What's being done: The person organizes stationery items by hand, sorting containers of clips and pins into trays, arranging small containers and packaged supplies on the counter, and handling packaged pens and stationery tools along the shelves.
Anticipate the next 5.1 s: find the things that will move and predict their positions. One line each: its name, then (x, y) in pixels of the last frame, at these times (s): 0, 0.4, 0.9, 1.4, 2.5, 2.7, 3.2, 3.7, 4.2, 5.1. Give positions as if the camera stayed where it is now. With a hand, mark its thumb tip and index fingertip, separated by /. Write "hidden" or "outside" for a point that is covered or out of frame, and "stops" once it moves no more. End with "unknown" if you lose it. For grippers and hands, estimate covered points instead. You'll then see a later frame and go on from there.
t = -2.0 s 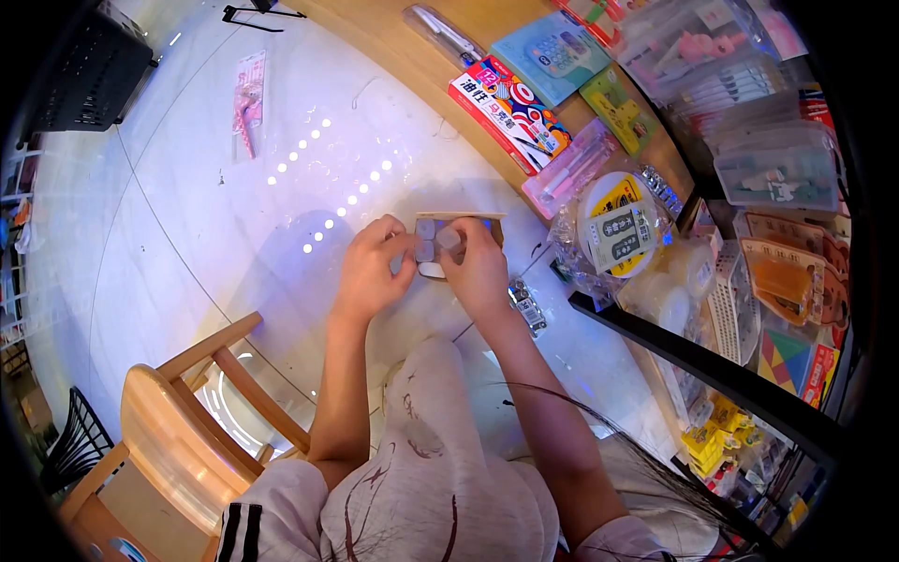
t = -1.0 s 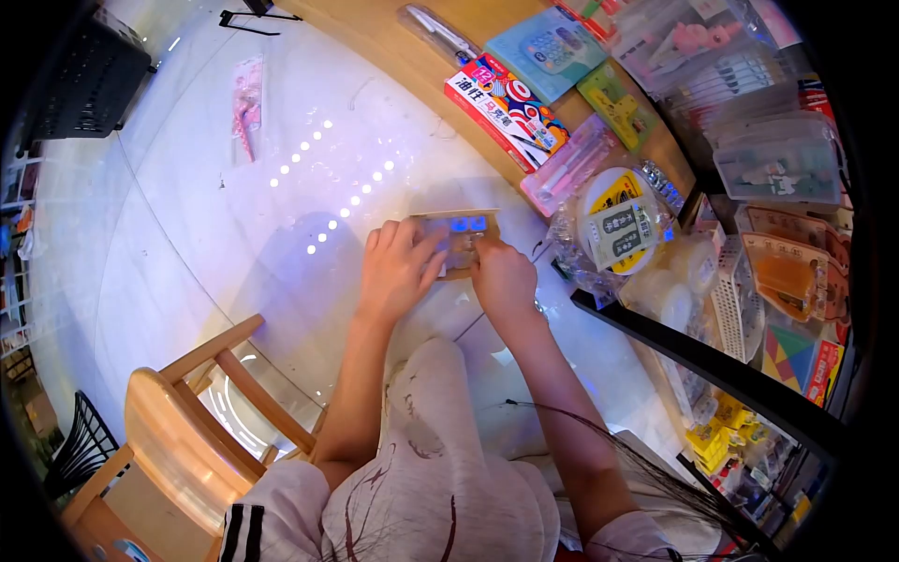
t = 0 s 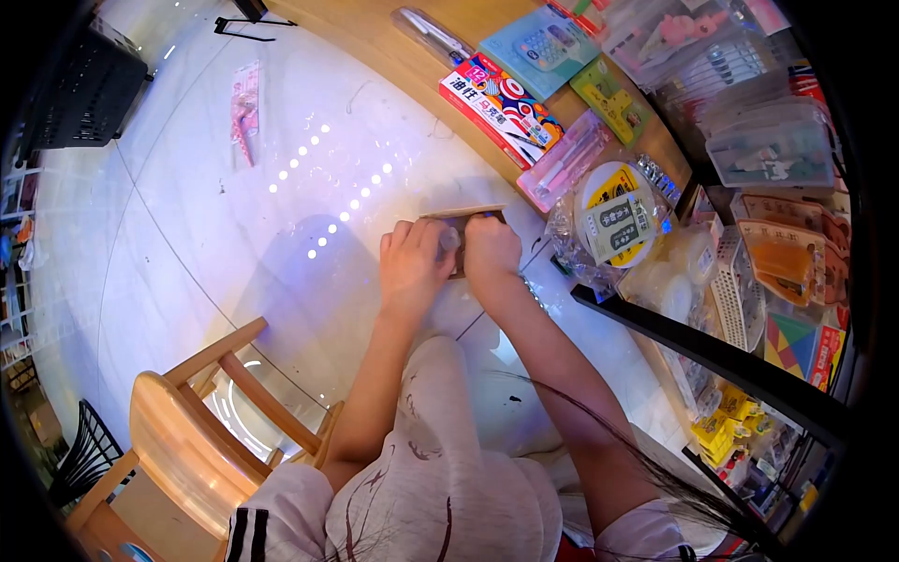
small cardboard box of erasers: (461, 239) (467, 237) (468, 235) (467, 242) (462, 241) (461, 241) (466, 232) (466, 235) (445, 231) (442, 233)
white eraser: (438, 267) (438, 267) (438, 267) (438, 267) (473, 238) (476, 226) (443, 227) (430, 235) stops
pack of silver metal clips: (530, 300) (530, 300) (530, 300) (530, 300) (530, 300) (530, 300) (530, 300) (520, 299) (440, 256) (493, 233)
left hand: (445, 254)/(443, 228) (467, 258)/(466, 236) (471, 249)/(470, 236) (421, 234)/(419, 230) (422, 238)/(415, 226) (422, 241)/(417, 223) (427, 243)/(418, 225) (432, 225)/(424, 212) (407, 206)/(405, 216) (400, 207)/(397, 225)
right hand: (478, 235)/(478, 235) (492, 237)/(493, 232) (511, 255)/(511, 248) (510, 267)/(510, 256) (480, 240)/(483, 231) (476, 233)/(487, 228) (446, 236)/(452, 231) (517, 318)/(533, 303) (469, 260)/(456, 244) (486, 244)/(498, 217)

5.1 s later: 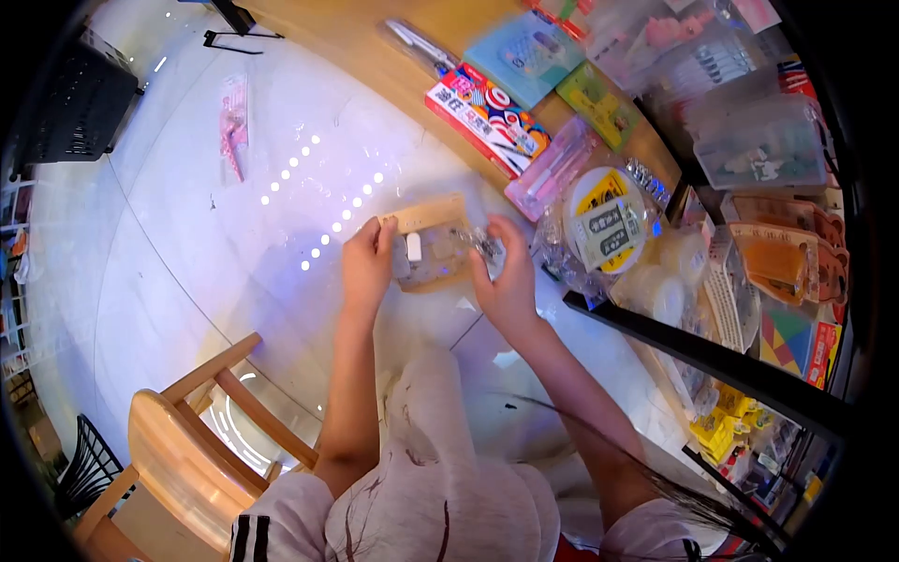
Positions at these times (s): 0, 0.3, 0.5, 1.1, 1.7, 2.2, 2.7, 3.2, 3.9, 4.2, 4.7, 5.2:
small cardboard box of erasers: (431, 244) (447, 251) (447, 251) (447, 251) (447, 251) (447, 251) (401, 190) outside outside outside stops
pack of silver metal clips: (480, 246) (482, 244) (422, 217) (265, 207) (261, 202) (342, 256) (279, 245) (203, 147) (255, 168) (332, 206) (387, 286) (433, 301)
narrow strip of silver metal clips: hidden outside outside outside (271, 175) hidden hidden hidden hidden hidden hidden hidden
pink stationery blister pack: (233, 129) (233, 129) (233, 129) (233, 129) (233, 129) (233, 129) (233, 129) (233, 129) (250, 127) (317, 131) (435, 292) (471, 314)
left hand: (389, 220)/(386, 238) (460, 274)/(449, 229) (448, 243)/(415, 214) (317, 209)/(299, 187) (278, 203)/(293, 178) (357, 236)/(360, 234) (273, 205)/(289, 194) (232, 138)/(207, 150) (276, 158)/(266, 171) (365, 188)/(357, 193) (369, 232)/(397, 217) (448, 274)/(452, 273)
right hand: (475, 255)/(486, 228) (479, 244)/(504, 223) (481, 191)/(484, 173) outside (307, 201)/(303, 161) (472, 254)/(504, 207) (458, 198)/(456, 192) outside outside (335, 156)/(351, 143) (456, 319)/(438, 320) (475, 292)/(460, 291)

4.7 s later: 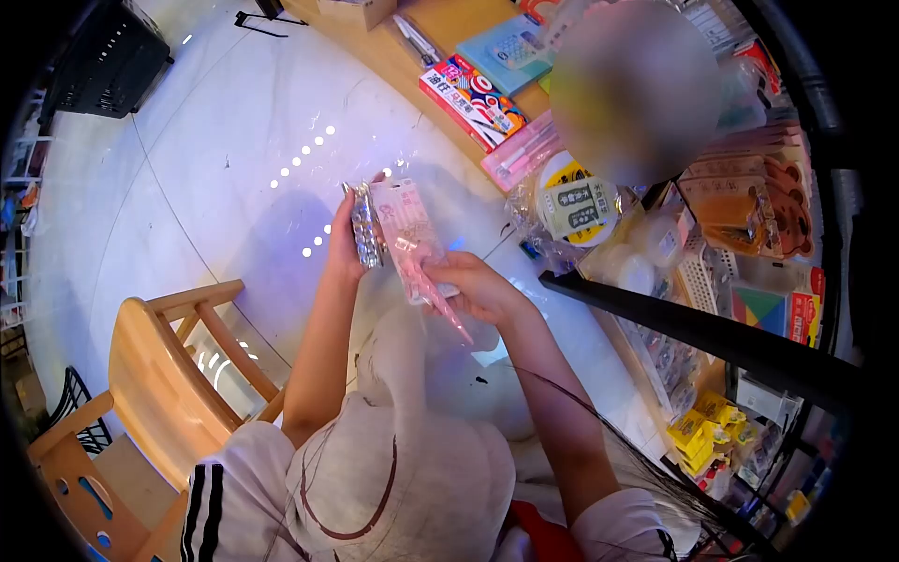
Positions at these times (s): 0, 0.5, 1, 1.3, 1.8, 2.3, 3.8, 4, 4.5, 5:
pack of silver metal clips: (365, 226) (402, 249) (390, 249) (358, 239) (332, 228) (326, 229) hidden hidden hidden hidden
pink stationery blister pack: (410, 244) (443, 274) (426, 254) (390, 233) (367, 212) (361, 212) hidden hidden hidden hidden
dark green eraser: (530, 249) (530, 249) (514, 248) (453, 189) outside outside hidden hidden hidden hidden
left hand: (357, 183)/(384, 177) (424, 230)/(429, 233) (409, 228)/(410, 232) (364, 216)/(369, 224) (336, 208)/(340, 217) (331, 209)/(336, 213) unknown
right hand: (424, 263)/(410, 266) (448, 249)/(435, 250) (513, 259)/(521, 239) (456, 209)/(462, 181) outside outside unknown

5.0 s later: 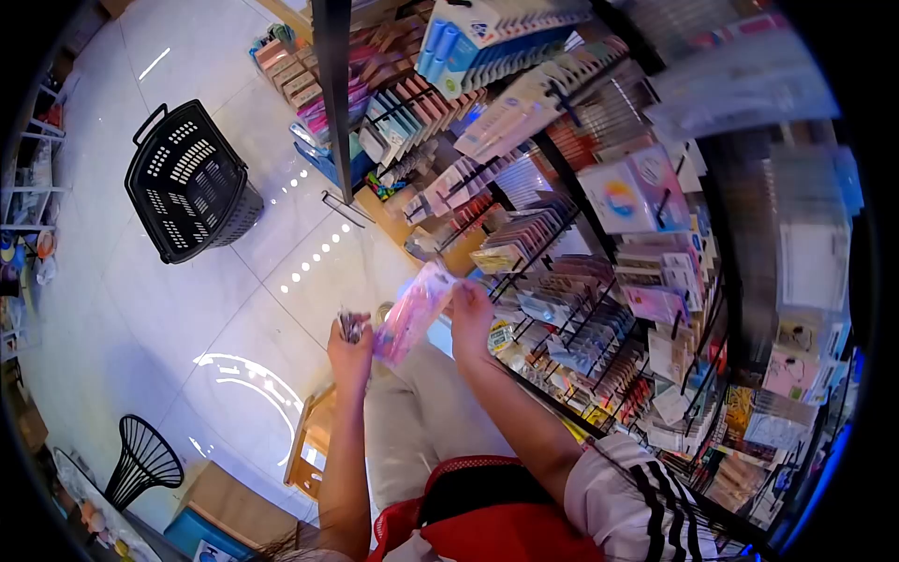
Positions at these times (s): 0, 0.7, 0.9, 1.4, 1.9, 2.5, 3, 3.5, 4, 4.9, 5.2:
pack of silver metal clips: (351, 327) (416, 220) (423, 220) (423, 211) (381, 250) (333, 297) (416, 334) (559, 456) (503, 456) outside outside
narrow strip of silver metal clips: hidden hidden hidden hidden (395, 258) (377, 270) (422, 336) (461, 385) (521, 456) outside outside
pink stationery blister pack: (414, 313) (443, 222) (448, 214) (447, 215) (436, 196) (436, 196) (436, 196) hidden hidden hidden hidden
left hand: (365, 323)/(360, 319) (430, 224)/(428, 201) (435, 222)/(432, 195) (439, 219)/(434, 198) (376, 223)/(388, 223) (309, 272)/(342, 267) (390, 332)/(405, 316) (549, 461)/(552, 429) (525, 443)/(525, 405) outside outside
right hand: (455, 284)/(451, 283) (467, 204)/(467, 202) (467, 202)/(466, 201) (467, 208)/(473, 204) (412, 246)/(413, 240) (374, 279)/(380, 273) (395, 357)/(419, 321) (550, 504)/(555, 461) (528, 458)/(510, 435) outside outside

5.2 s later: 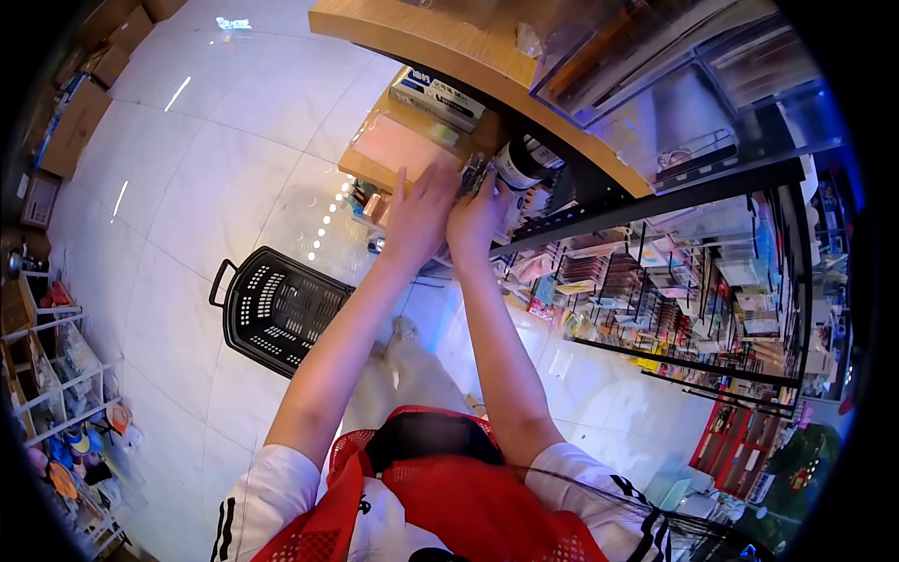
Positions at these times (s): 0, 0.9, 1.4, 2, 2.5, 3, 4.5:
black metal display hook: (430, 281) (430, 281) (430, 281) (430, 281) (430, 281) (430, 281) (490, 299)
clear plastic pen case: hidden hidden hidden (540, 311) (540, 311) (522, 308) (514, 302)
left hand: (449, 210)/(457, 178) (357, 298)/(361, 271) (298, 473)/(287, 459) (381, 432)/(385, 415) (483, 309)/(489, 305) (478, 286)/(479, 284) (495, 315)/(502, 314)
right hand: (471, 197)/(492, 170) (474, 372)/(491, 346) (493, 406)/(505, 392) (525, 474)/(526, 474) (504, 384)/(513, 378) (512, 308)/(518, 300) (495, 322)/(496, 314)

